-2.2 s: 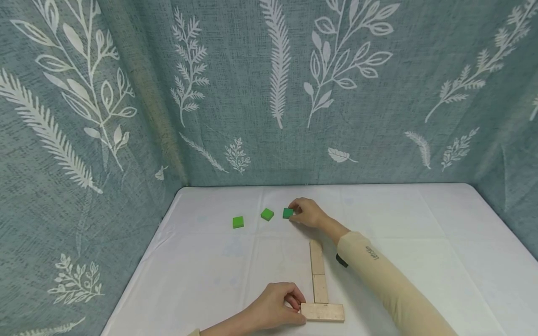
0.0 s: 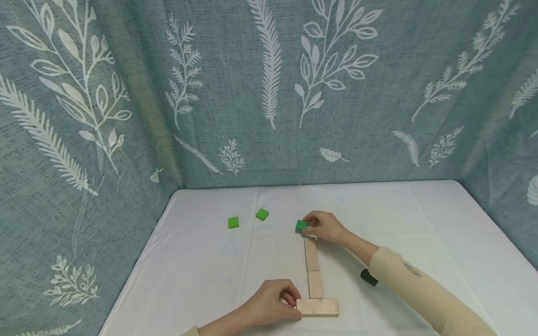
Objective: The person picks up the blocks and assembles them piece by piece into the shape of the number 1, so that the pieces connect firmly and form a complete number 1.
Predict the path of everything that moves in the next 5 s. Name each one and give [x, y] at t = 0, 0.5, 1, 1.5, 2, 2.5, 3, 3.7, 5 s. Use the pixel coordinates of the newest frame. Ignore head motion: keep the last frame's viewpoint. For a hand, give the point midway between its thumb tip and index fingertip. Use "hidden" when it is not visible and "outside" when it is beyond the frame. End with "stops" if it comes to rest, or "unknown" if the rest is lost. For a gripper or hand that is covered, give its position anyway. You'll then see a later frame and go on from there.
left hand: [289, 303] [290, 301] [290, 301] [290, 301] [291, 300] [291, 300] [290, 301] [290, 301] [290, 264]

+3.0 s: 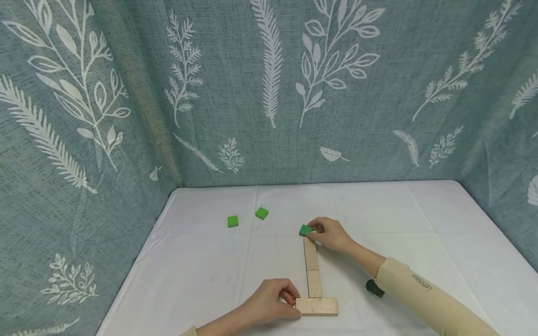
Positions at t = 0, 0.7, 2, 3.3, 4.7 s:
left hand: [288, 302] [288, 302] [289, 264] [256, 207] [251, 212]

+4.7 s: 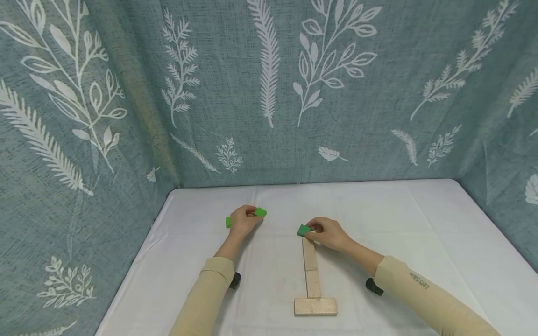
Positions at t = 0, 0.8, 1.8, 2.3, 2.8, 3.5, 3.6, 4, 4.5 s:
light green square block: [261, 213] [264, 213] [271, 221] [279, 226] [286, 232] [291, 233] stops
left hand: [249, 212] [252, 212] [260, 220] [268, 225] [275, 230] [280, 233] stops

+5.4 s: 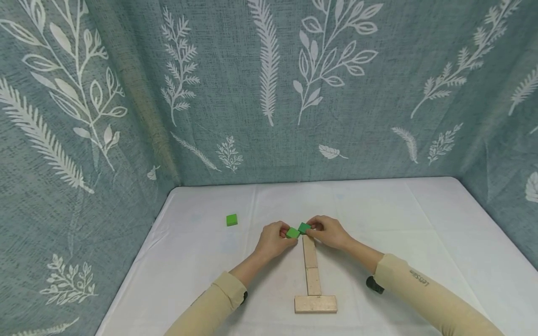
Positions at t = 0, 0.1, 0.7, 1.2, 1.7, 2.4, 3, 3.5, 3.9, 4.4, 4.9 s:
left hand: [282, 233] [282, 233] [279, 233] [268, 225] [252, 216] [230, 210] [219, 210] [222, 215] stops

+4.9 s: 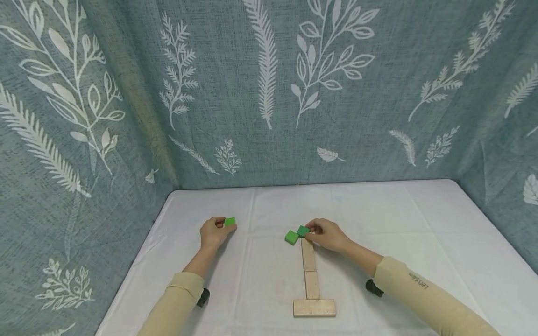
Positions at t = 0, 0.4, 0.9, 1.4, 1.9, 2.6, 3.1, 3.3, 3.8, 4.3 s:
light green square block: [230, 222] [229, 222] [233, 222] [242, 223] [252, 227] [267, 231] [274, 234] [277, 235] [280, 242] hidden
left hand: [220, 221] [220, 221] [223, 221] [232, 222] [242, 224] [257, 229] [264, 232] [267, 234] [271, 240] unknown

